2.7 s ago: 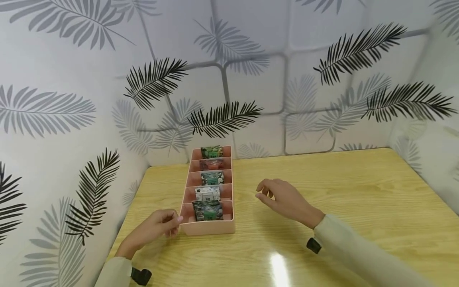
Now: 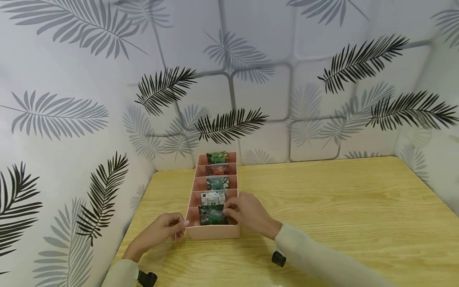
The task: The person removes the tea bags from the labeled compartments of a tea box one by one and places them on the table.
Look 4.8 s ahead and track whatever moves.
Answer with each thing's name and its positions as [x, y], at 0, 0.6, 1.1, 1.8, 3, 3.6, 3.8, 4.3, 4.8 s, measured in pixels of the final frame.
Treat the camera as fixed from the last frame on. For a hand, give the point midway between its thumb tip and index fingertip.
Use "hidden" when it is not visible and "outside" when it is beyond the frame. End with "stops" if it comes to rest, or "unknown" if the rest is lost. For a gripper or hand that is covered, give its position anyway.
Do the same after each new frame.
dark tea bag with green label: [213, 216] [217, 210] [229, 197] [247, 185] [259, 179] [258, 179] [258, 180] stops
right hand: [225, 207] [228, 193] [239, 183] [257, 173] [266, 166] [264, 166] [264, 167] stops

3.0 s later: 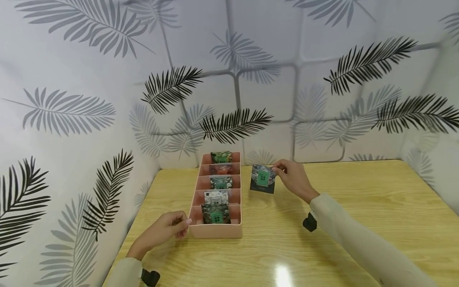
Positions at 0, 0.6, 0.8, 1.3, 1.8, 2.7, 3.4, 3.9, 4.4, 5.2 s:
right hand: [270, 167] [268, 167] [267, 167] [264, 167] [264, 169] [265, 168] [264, 168] [257, 174] [245, 182] [230, 199]

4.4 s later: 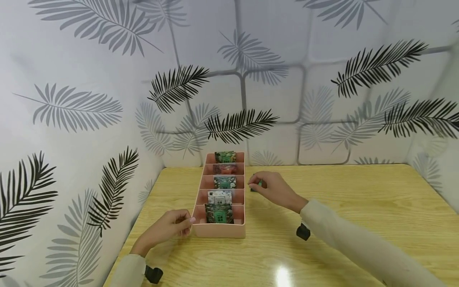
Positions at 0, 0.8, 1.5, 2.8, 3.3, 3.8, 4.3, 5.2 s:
right hand: [249, 182] [233, 199] [229, 203] [229, 204] [229, 205] [228, 209] [227, 207] [231, 193]

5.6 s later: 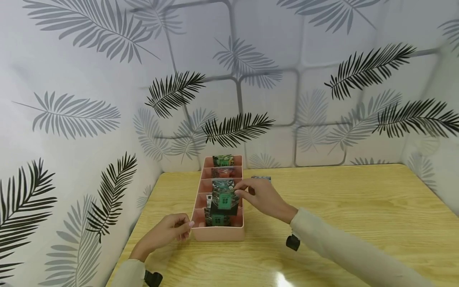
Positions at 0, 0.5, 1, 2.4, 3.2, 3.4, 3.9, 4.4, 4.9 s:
dark tea bag with green label: [225, 201] [231, 194] [243, 187] [271, 178] [284, 180] [286, 182] stops
right hand: [236, 188] [242, 181] [252, 176] [277, 168] [286, 167] [288, 168] [289, 171] stops

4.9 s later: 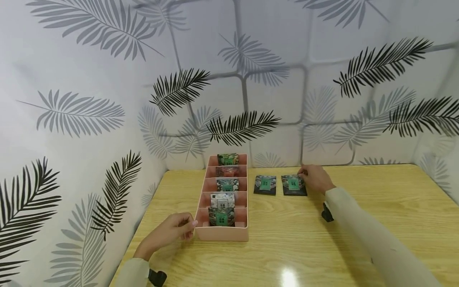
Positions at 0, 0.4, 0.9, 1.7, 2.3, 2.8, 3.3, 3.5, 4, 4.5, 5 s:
right hand: [295, 173] [296, 170] [284, 171] [261, 182] [243, 192] [236, 200] [233, 203] [232, 204] [231, 210] [228, 214] [230, 205]

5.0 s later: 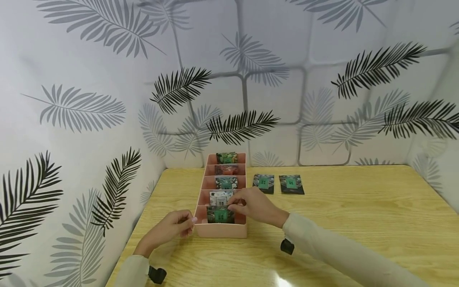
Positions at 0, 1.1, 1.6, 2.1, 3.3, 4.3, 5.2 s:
dark tea bag with green label: [221, 214] [234, 200] [242, 196] [257, 192] [294, 185] [316, 183] [320, 184]
right hand: [229, 202] [243, 185] [252, 181] [264, 177] [299, 172] [318, 169] [319, 170]

